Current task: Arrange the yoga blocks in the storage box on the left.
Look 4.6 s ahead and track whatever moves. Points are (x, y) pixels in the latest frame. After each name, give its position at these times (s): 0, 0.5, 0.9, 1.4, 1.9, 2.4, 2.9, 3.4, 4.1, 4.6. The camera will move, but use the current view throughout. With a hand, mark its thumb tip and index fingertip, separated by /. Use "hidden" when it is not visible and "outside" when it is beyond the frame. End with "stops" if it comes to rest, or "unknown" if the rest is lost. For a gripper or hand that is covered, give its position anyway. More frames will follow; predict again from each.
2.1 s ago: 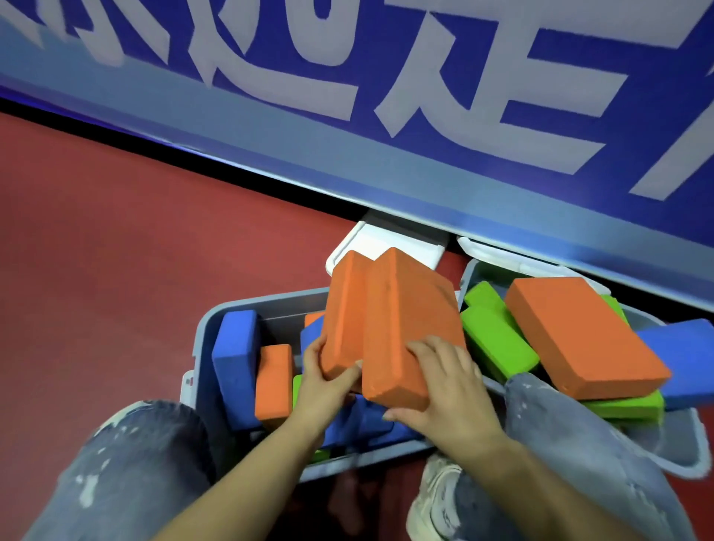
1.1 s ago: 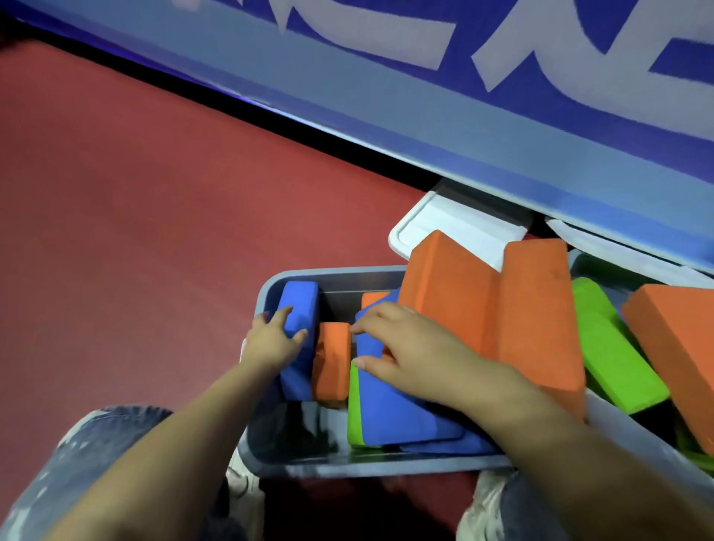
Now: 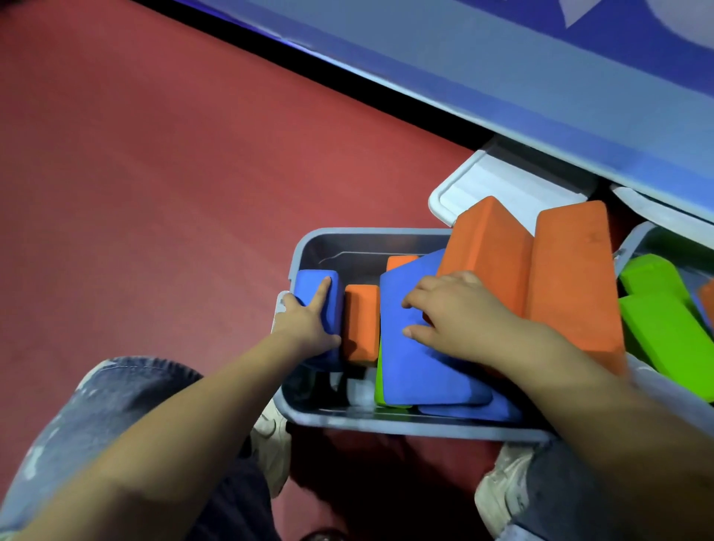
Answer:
orange yoga block: (489, 252) (489, 252) (489, 252) (480, 251) (476, 281) (398, 257) (302, 254) (250, 214) (451, 233) (471, 236)
orange yoga block: (575, 288) (575, 288) (575, 288) (575, 288) (577, 310) (504, 256) (369, 245) (318, 227) (346, 211) (369, 231)
blue yoga block: (317, 312) (324, 320) (324, 323) (325, 331) (320, 346) stops
left hand: (338, 338)/(326, 276) (351, 340)/(332, 287) (350, 331)/(330, 299) (356, 281)/(338, 281) (497, 311)/(452, 269) (392, 280)/(378, 244) (282, 268)/(260, 238) (260, 250)/(229, 217) (298, 246)/(283, 212) (318, 260)/(316, 244)
right hand: (398, 323)/(397, 298) (395, 320)/(397, 298) (395, 323)/(396, 300) (428, 296)/(421, 265) (503, 354)/(559, 265) (510, 369)/(487, 325) (374, 355)/(369, 311) (324, 303)/(352, 237) (400, 299)/(423, 276) (433, 256)/(454, 276)

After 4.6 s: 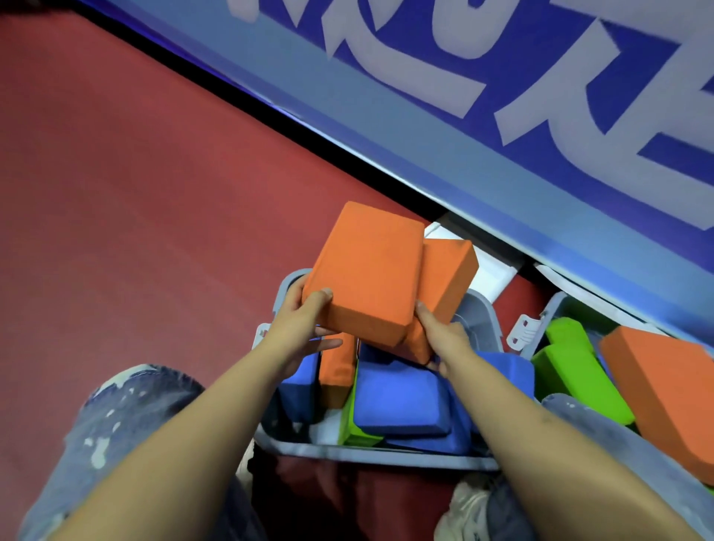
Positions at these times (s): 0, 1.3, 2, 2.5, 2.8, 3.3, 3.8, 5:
orange yoga block: (442, 286) (443, 340) stops
orange yoga block: (366, 271) (485, 302) stops
blue yoga block: (299, 387) (315, 375) (304, 351) (301, 365) (300, 385) (301, 385) (302, 379) (307, 386)
left hand: (326, 290)/(323, 277) (335, 332)/(328, 325) (320, 376)/(301, 331) (318, 403)/(303, 350) (309, 408)/(301, 359) (321, 385)/(309, 343) (323, 415)/(313, 338) (315, 392)/(304, 352)
right hand: (416, 296)/(428, 317) (458, 345)/(486, 305) (372, 398)/(367, 365) (393, 430)/(374, 371) (398, 426)/(376, 374) (411, 422)/(381, 376) (421, 419)/(383, 371) (413, 413)/(382, 369)

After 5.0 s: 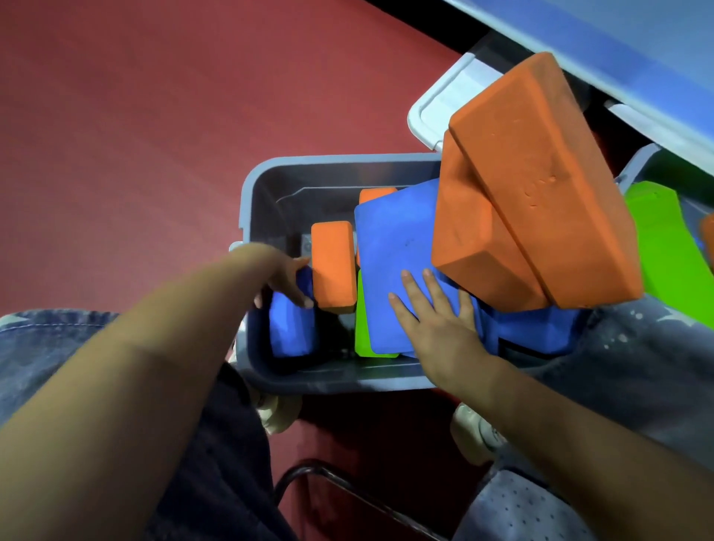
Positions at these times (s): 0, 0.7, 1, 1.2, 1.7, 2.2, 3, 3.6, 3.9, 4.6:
orange yoga block: (334, 264) (331, 296) (332, 301) (333, 304) (325, 280) (335, 298) (329, 301) (333, 322) stops
left hand: (313, 307)/(299, 257) (345, 255)/(332, 247) (352, 260)/(333, 249) (350, 265)/(341, 260) (356, 214)/(338, 206) (349, 232)/(343, 225) (340, 252)/(338, 246) (348, 328)/(338, 256) (346, 326)/(340, 252) (323, 334)/(304, 252)
right hand: (432, 332)/(391, 282) (434, 360)/(400, 301) (429, 351)/(393, 295) (424, 341)/(389, 290) (424, 332)/(390, 285) (440, 374)/(405, 316) (426, 337)/(411, 328) (434, 326)/(399, 298) (442, 341)/(400, 299) (447, 337)/(401, 284)

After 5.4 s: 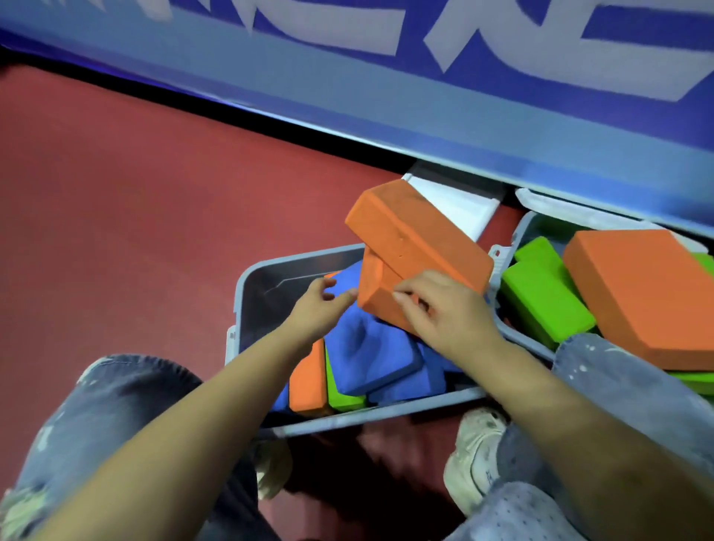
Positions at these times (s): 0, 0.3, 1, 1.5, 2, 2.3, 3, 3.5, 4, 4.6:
orange yoga block: (385, 292) (400, 301) (341, 286) (241, 285) (239, 291) (251, 294) (266, 285) (283, 290) (298, 293) (295, 290)
orange yoga block: (422, 236) (419, 245) (395, 209) (344, 250) (342, 229) (355, 221) (362, 215) (369, 218) (370, 220) (368, 214)
left hand: (355, 287)/(334, 278) (396, 274)/(350, 286) (300, 253)/(298, 253) (218, 240)/(204, 232) (241, 242)/(228, 239) (251, 246)/(233, 245) (292, 262)/(262, 222) (302, 264)/(280, 230) (318, 267)/(296, 249) (304, 315)/(300, 282)
right hand: (398, 291)/(394, 288) (460, 261)/(472, 279) (439, 228)/(446, 229) (345, 260)/(391, 222) (340, 260)/(373, 199) (352, 253)/(392, 194) (359, 256)/(391, 193) (367, 257)/(401, 196) stops

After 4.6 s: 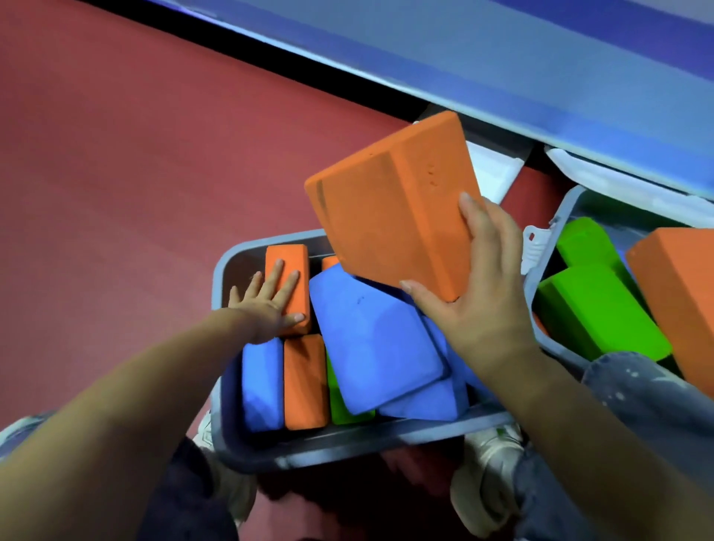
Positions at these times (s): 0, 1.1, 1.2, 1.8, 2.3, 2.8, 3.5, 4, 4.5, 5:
orange yoga block: (396, 206) (402, 207) (401, 208) (478, 220) (438, 253) (424, 261) (300, 288) (239, 303) (250, 292) (215, 315)
blue yoga block: (375, 338) (375, 338) (375, 338) (372, 327) (279, 300) (242, 347) (253, 398) stops
blue yoga block: (435, 393) (435, 393) (435, 393) (435, 393) (435, 393) (435, 393) (435, 393) (411, 352) (412, 348) (391, 289)
left hand: (300, 317)/(294, 273) (299, 322)/(294, 285) (300, 319)/(292, 283) (374, 351)/(356, 341) (260, 334)/(243, 308) (219, 384)/(182, 360) (227, 263)/(233, 266) (211, 286)/(165, 246) (216, 279)/(176, 243) (166, 318)/(150, 301)
right hand: (405, 277)/(465, 193) (411, 281)/(477, 194) (411, 282)/(476, 195) (482, 278)/(547, 194) (445, 318)/(492, 236) (433, 318)/(475, 241) (352, 387)/(398, 270) (420, 373)/(458, 340) (402, 357)/(452, 336) (393, 332)/(446, 284)

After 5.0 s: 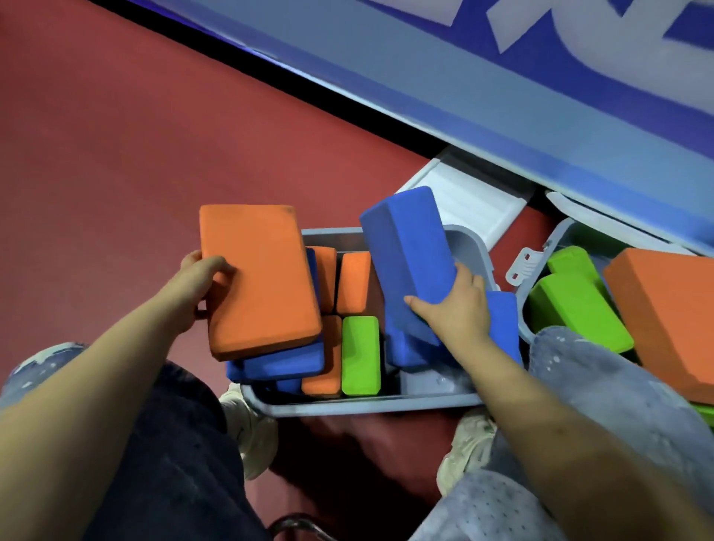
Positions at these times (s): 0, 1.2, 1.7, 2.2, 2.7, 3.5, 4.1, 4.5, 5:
orange yoga block: (259, 279) (277, 285) (263, 276) stops
blue yoga block: (409, 262) (414, 286) (403, 301) (411, 312) (412, 333) (403, 352) stops
blue yoga block: (500, 326) (500, 326) (500, 326) (490, 333) (484, 330) (494, 235) (512, 199) (505, 198) (506, 199)
blue yoga block: (407, 348) (407, 348) (407, 348) (407, 348) (407, 348) (407, 348) (418, 314) (421, 314) (432, 275)
left hand: (229, 266)/(213, 256) (252, 299)/(216, 267) (340, 226)/(351, 265) (408, 260)/(368, 243) (429, 310)/(395, 270) (426, 283)/(398, 295) (419, 281)/(396, 273) (425, 283)/(403, 269) (441, 284)/(407, 262)
right hand: (407, 298)/(452, 267) (420, 331)/(470, 278) (438, 358)/(468, 288) (488, 351)/(530, 335) (469, 350)/(524, 316) (491, 264)/(516, 197) (512, 237)/(534, 181) stops

